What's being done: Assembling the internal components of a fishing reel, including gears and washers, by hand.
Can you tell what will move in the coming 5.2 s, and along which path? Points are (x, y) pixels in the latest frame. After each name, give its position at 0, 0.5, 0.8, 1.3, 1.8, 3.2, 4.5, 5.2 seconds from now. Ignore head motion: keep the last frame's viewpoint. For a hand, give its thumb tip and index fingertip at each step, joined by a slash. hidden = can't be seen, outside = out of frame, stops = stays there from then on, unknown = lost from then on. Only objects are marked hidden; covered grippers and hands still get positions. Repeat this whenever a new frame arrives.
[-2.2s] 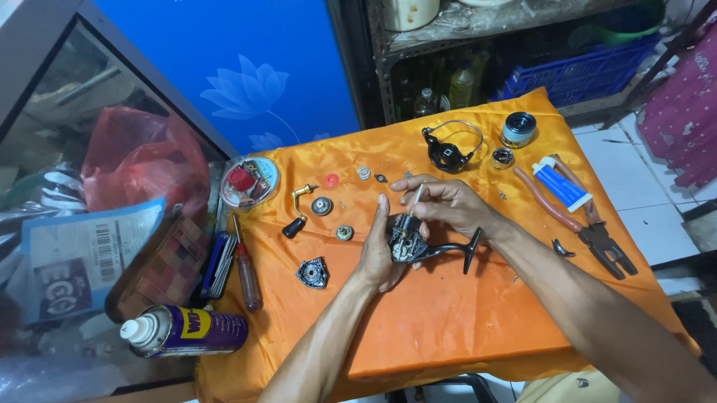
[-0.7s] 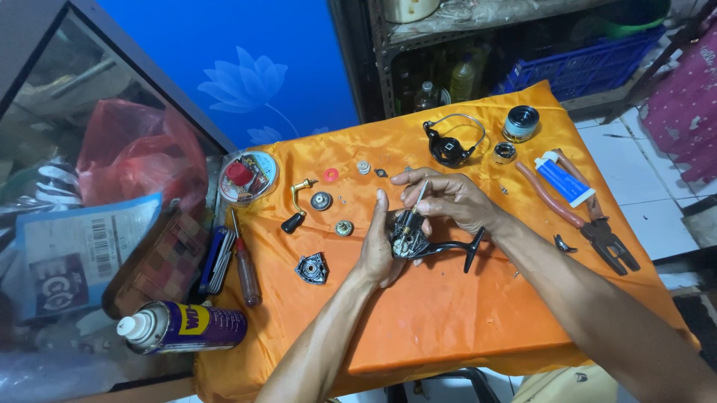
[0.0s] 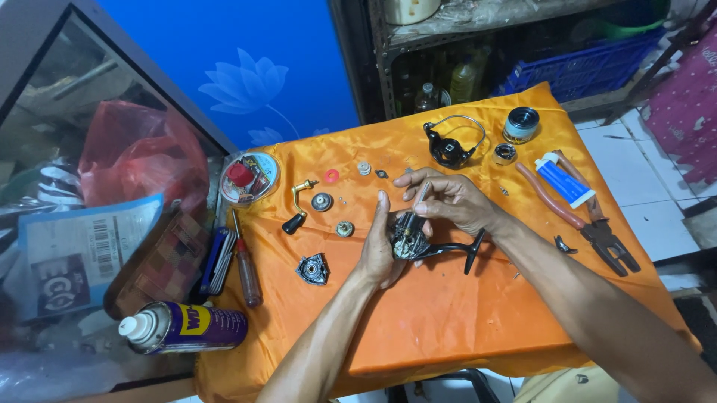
black fishing reel body with metal shaft: (409, 238) (409, 239) (409, 239) (408, 240) (400, 231) (382, 219) stops
left hand: (381, 194)/(430, 222) (381, 198)/(429, 225) (381, 196)/(429, 225) (382, 196)/(430, 225) (366, 192)/(419, 218) (351, 196)/(393, 202) (352, 184)/(385, 196) (353, 192)/(387, 200)
right hand: (418, 209)/(415, 208) (416, 208)/(415, 209) (419, 207)/(415, 207) (419, 207)/(415, 208) (453, 166)/(431, 176) (404, 245)/(386, 222) (396, 243)/(384, 230) (394, 241)/(384, 229)

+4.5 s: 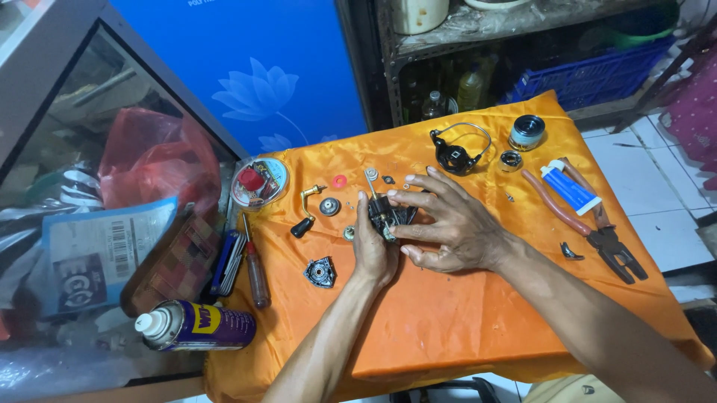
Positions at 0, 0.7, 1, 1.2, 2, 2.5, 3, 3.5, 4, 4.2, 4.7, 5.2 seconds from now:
black fishing reel body with metal shaft: (387, 221) (389, 221) (393, 220) (396, 221) (395, 225) stops
left hand: (360, 187)/(392, 199) (362, 195)/(395, 203) (369, 194)/(405, 206) (372, 194)/(406, 208) (371, 191)/(409, 209) (376, 193)/(409, 209) (392, 195)/(412, 207) (394, 191)/(414, 205) (378, 193)/(408, 207) (383, 190)/(412, 205) stops
right hand: (403, 245)/(392, 232) (401, 243)/(391, 231) (400, 234)/(400, 228) (398, 236)/(402, 227) (436, 214)/(430, 188) (410, 231)/(411, 204) (410, 238)/(412, 214) (408, 236)/(410, 214) (406, 249)/(406, 227) (400, 251)/(398, 232) (402, 248)/(403, 234) (403, 248)/(406, 235)

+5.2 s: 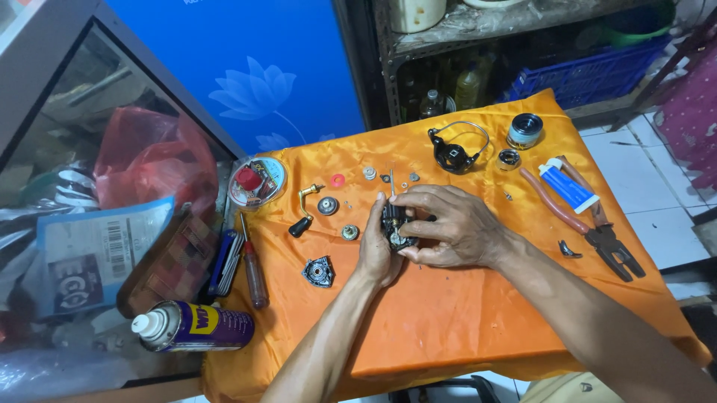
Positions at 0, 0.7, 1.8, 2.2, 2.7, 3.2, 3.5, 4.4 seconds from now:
left hand: (382, 192)/(409, 208) (382, 194)/(410, 209) (375, 191)/(403, 203) (375, 191)/(402, 203) (375, 189)/(402, 202) (374, 189)/(402, 205) (374, 187)/(401, 206) (367, 191)/(392, 203)
right hand: (402, 248)/(405, 234) (401, 247)/(403, 232) (399, 247)/(389, 235) (398, 246)/(391, 232) (396, 245)/(393, 225) (394, 247)/(392, 226) (394, 247)/(390, 228) (393, 246)/(387, 236)

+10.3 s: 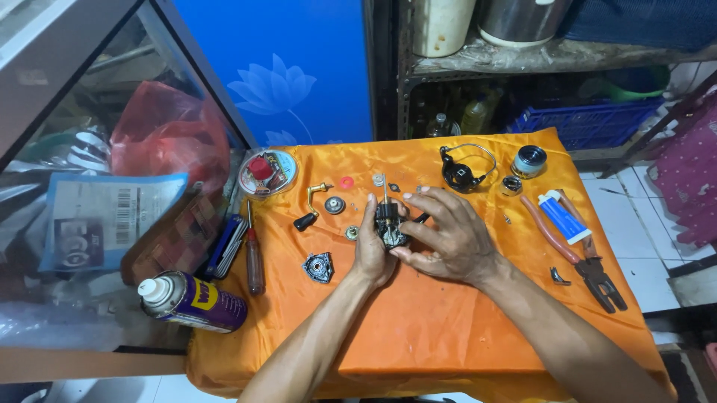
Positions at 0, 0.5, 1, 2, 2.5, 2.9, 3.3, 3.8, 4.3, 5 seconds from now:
left hand: (369, 196)/(403, 212) (356, 203)/(399, 212) (351, 200)/(396, 208) (357, 194)/(400, 209) (357, 196)/(396, 208) (355, 196)/(391, 203) (349, 202)/(389, 205) (349, 201)/(388, 201) (349, 202)/(391, 202) (349, 205)/(392, 209)
right hand: (395, 248)/(399, 227) (391, 249)/(389, 226) (393, 247)/(391, 225) (392, 256)/(392, 238) (390, 251)/(382, 244) (398, 241)/(388, 236) stops

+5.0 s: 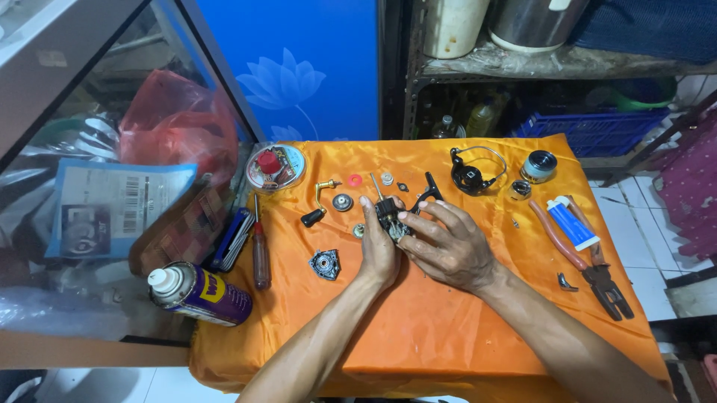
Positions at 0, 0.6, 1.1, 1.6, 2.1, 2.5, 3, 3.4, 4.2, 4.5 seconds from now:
black fishing reel body with metal shaft: (391, 219) (391, 218) (406, 226) stops
left hand: (359, 203)/(402, 208) (359, 200)/(402, 207) (385, 195)/(420, 213) (388, 200)/(420, 218) (386, 201)/(424, 220) (383, 198)/(420, 217) (384, 194)/(421, 211) (392, 202)/(416, 214) (393, 200)/(425, 226) (394, 197)/(429, 221)
right hand: (401, 245)/(398, 237) (405, 246)/(399, 239) (414, 242)/(419, 230) (409, 246)/(421, 233) (409, 244)/(412, 234) (411, 244)/(410, 235) (413, 243)/(409, 238) (418, 245)/(409, 232) stops

